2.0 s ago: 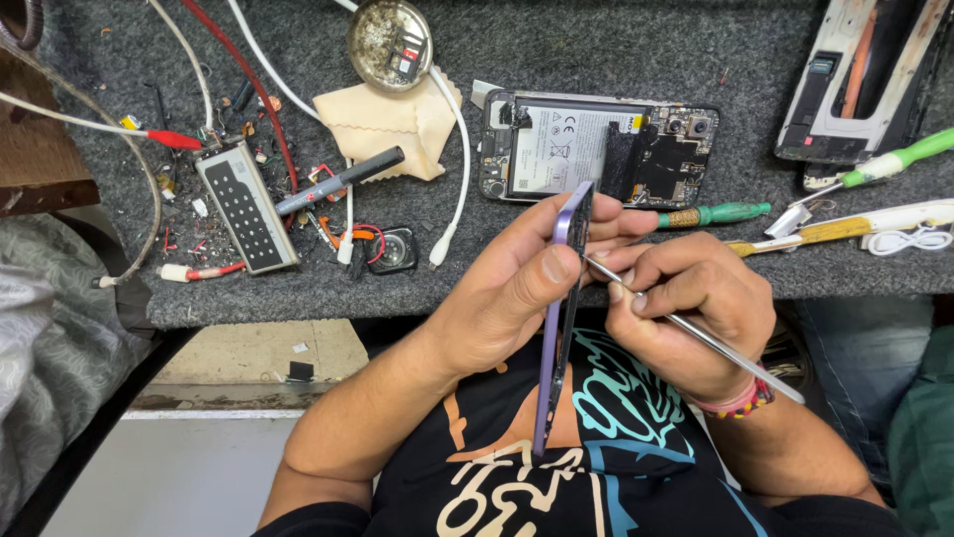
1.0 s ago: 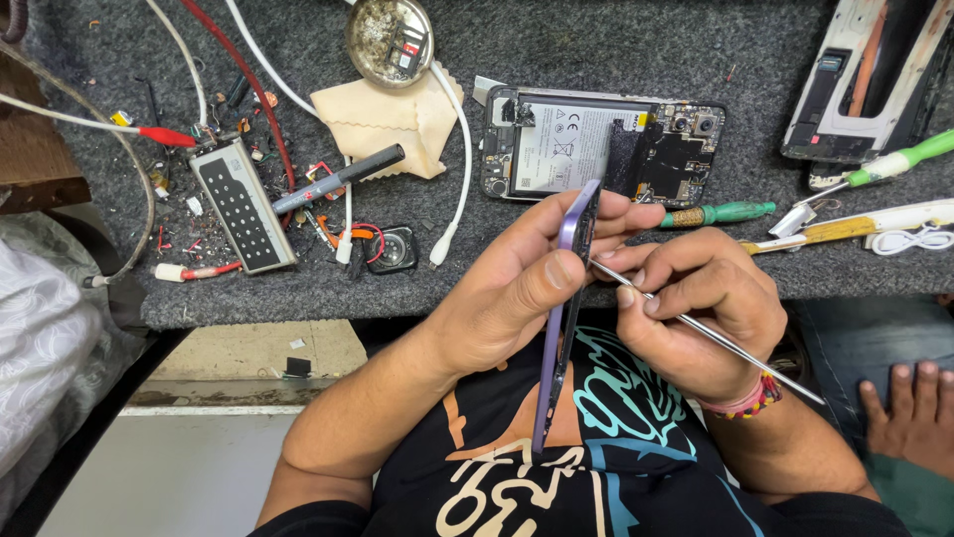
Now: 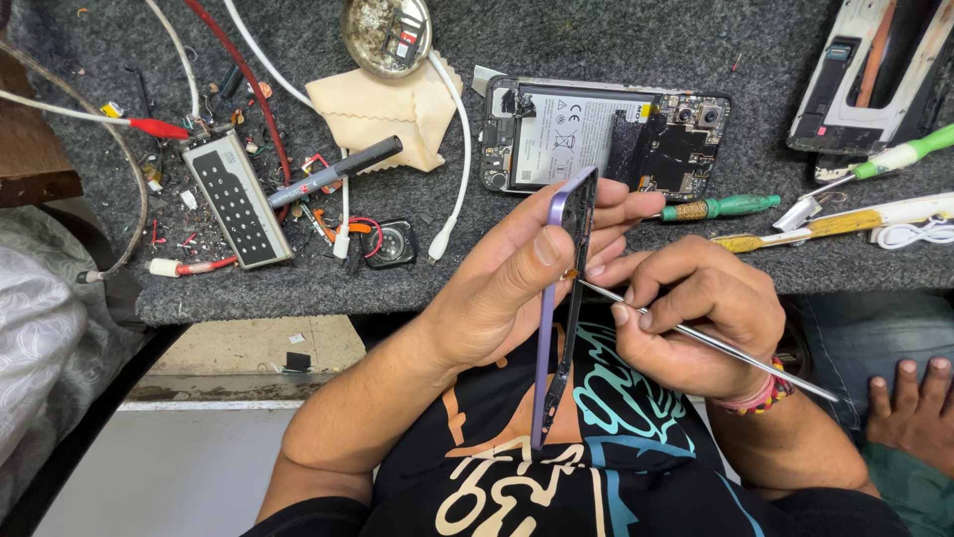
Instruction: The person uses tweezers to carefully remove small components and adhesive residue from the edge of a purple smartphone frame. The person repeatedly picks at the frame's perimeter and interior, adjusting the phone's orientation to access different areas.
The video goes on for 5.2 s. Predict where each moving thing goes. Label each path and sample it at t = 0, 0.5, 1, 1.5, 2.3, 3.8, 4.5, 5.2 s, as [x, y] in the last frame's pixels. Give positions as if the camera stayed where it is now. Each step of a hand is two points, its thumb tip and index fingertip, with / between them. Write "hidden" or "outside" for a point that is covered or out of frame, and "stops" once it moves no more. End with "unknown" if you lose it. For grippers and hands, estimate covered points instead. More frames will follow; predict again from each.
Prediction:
silver metal tweezers: [705, 339] [704, 342] [703, 342] [703, 334] [703, 332] [704, 328] [716, 321] [693, 331]
left hand: [543, 237]/[616, 198] [545, 238]/[616, 196] [544, 237]/[613, 196] [549, 241]/[614, 197] [563, 257]/[619, 202] [572, 273]/[622, 200] [570, 280]/[622, 204] [576, 270]/[622, 208]
right hand: [609, 305]/[655, 321] [608, 301]/[651, 322] [608, 300]/[651, 320] [609, 295]/[652, 310] [609, 286]/[654, 304] [611, 281]/[655, 301] [622, 280]/[665, 301] [608, 277]/[652, 297]

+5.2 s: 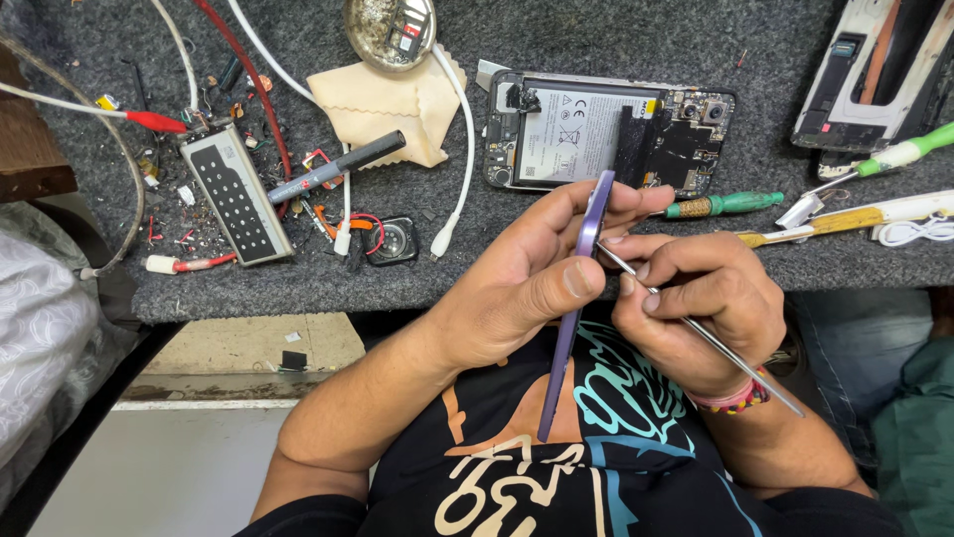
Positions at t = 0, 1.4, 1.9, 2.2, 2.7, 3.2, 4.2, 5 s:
purple smartphone frame: [574, 304] [569, 311] [572, 310] [572, 311] [572, 311] [575, 302] [596, 297] [597, 299]
silver metal tweezers: [699, 328] [700, 335] [690, 337] [681, 341] [716, 329] [788, 327] [696, 285] [701, 276]
left hand: [584, 266]/[628, 204] [569, 253]/[627, 210] [574, 252]/[628, 208] [579, 252]/[627, 208] [579, 261]/[629, 207] [562, 283]/[628, 195] [573, 381]/[638, 181] [585, 380]/[641, 193]
right hand: [612, 274]/[657, 294] [615, 284]/[661, 305] [606, 280]/[652, 306] [601, 283]/[651, 315] [637, 265]/[682, 289] [724, 260]/[715, 239] [610, 258]/[618, 240] [606, 257]/[618, 244]

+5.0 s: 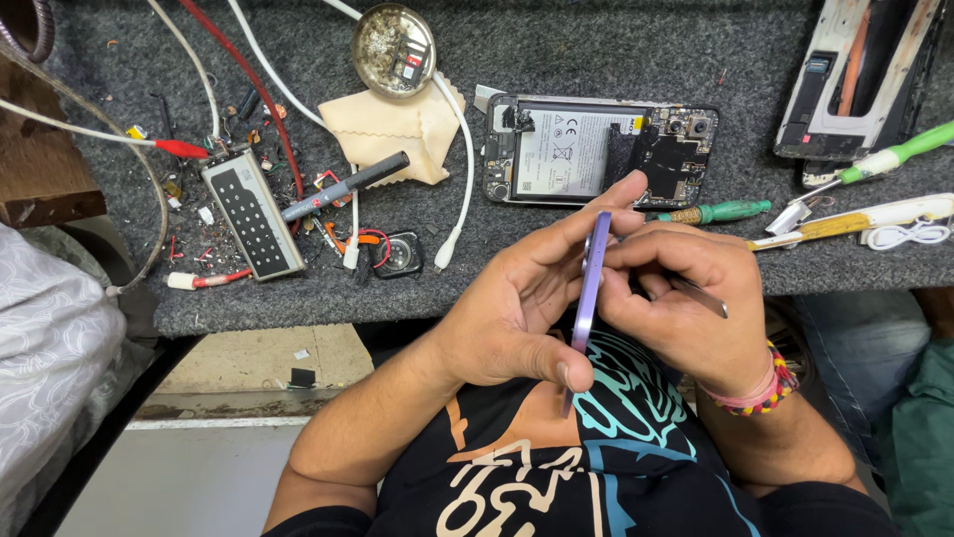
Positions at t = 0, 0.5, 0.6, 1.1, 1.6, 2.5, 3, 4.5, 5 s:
silver metal tweezers: [686, 288] [692, 283] [689, 280] [686, 281] [678, 290] [692, 298] [695, 287] [753, 248] [754, 305]
left hand: [572, 385]/[623, 211] [573, 389]/[622, 210] [574, 392]/[623, 207] [576, 391]/[624, 209] [582, 398]/[631, 207] [580, 408]/[637, 230] [576, 408]/[635, 235] [501, 283]/[607, 192] [549, 278]/[600, 190]
right hand: [596, 271]/[606, 259] [608, 278]/[609, 266] [604, 275]/[606, 266] [603, 273]/[607, 264] [602, 268]/[613, 261] [603, 267]/[609, 261] [610, 278]/[604, 255] [700, 228]/[659, 231] [667, 279]/[706, 273]

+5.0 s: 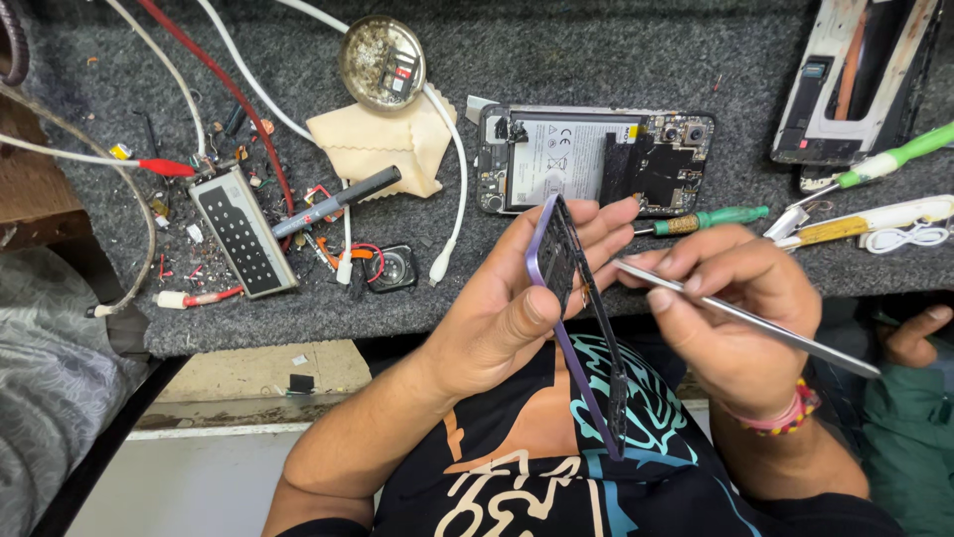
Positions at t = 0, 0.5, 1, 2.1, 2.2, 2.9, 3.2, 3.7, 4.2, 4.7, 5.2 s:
purple smartphone frame: [578, 321] [582, 313] [584, 313] [583, 327] [581, 336] [609, 384] [593, 394] [592, 379] [591, 357] stops
silver metal tweezers: [745, 316] [714, 342] [700, 345] [713, 380] [714, 390] [722, 446] [762, 434] [727, 393] [748, 349] [706, 355] [714, 349]
left hand: [540, 298]/[589, 204] [544, 304]/[595, 200] [557, 311]/[593, 202] [513, 298]/[480, 179] [538, 329]/[534, 242] [563, 376]/[575, 361] [531, 403]/[569, 303] [527, 436]/[561, 262] [560, 361]/[559, 254] [569, 368]/[563, 256] [571, 371]/[571, 257]
right hand: [659, 291]/[697, 285] [620, 301]/[663, 312] [611, 299]/[649, 312] [649, 329]/[669, 312] [648, 349]/[669, 332] [641, 416]/[665, 400] [666, 366]/[688, 352] [639, 341]/[646, 326] [635, 330]/[669, 328] [603, 332]/[633, 328] [609, 332]/[635, 327]

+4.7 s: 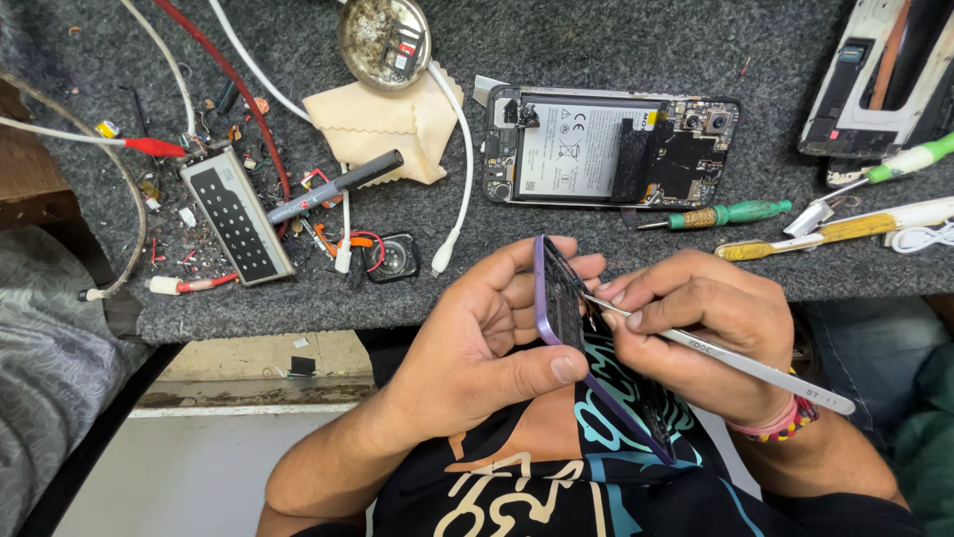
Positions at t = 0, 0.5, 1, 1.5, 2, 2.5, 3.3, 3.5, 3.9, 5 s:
silver metal tweezers: [717, 352] [725, 345] [738, 355] [733, 348] [657, 345] [656, 343] [688, 350] [798, 335] [729, 359] [735, 350]
left hand: [572, 364]/[569, 244] [574, 368]/[577, 246] [568, 360]/[576, 245] [567, 370]/[576, 243] [568, 403]/[583, 252] [573, 403]/[588, 251] [574, 405]/[586, 249] [560, 397]/[583, 249] [557, 390]/[584, 244] [558, 406]/[586, 251]
right hand: [608, 324]/[640, 322] [615, 323]/[642, 320] [630, 328]/[656, 330] [623, 322]/[649, 318] [607, 317]/[602, 287] [605, 318]/[601, 290] [621, 306]/[631, 287] [770, 279]/[714, 278] [635, 324]/[670, 331] [627, 318]/[670, 328]

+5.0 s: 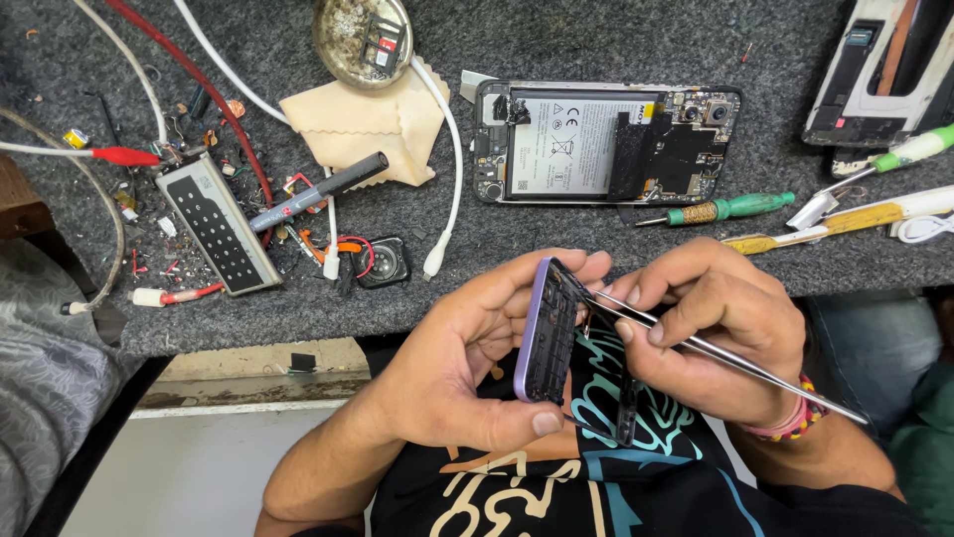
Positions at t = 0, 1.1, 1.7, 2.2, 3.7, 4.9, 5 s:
silver metal tweezers: [729, 358] [742, 367] [706, 382] [710, 371] [732, 361] [728, 375] [724, 374]
left hand: [547, 422]/[575, 258] [548, 404]/[573, 251] [558, 398]/[573, 248] [559, 410]/[573, 251] [548, 427]/[578, 257] stops

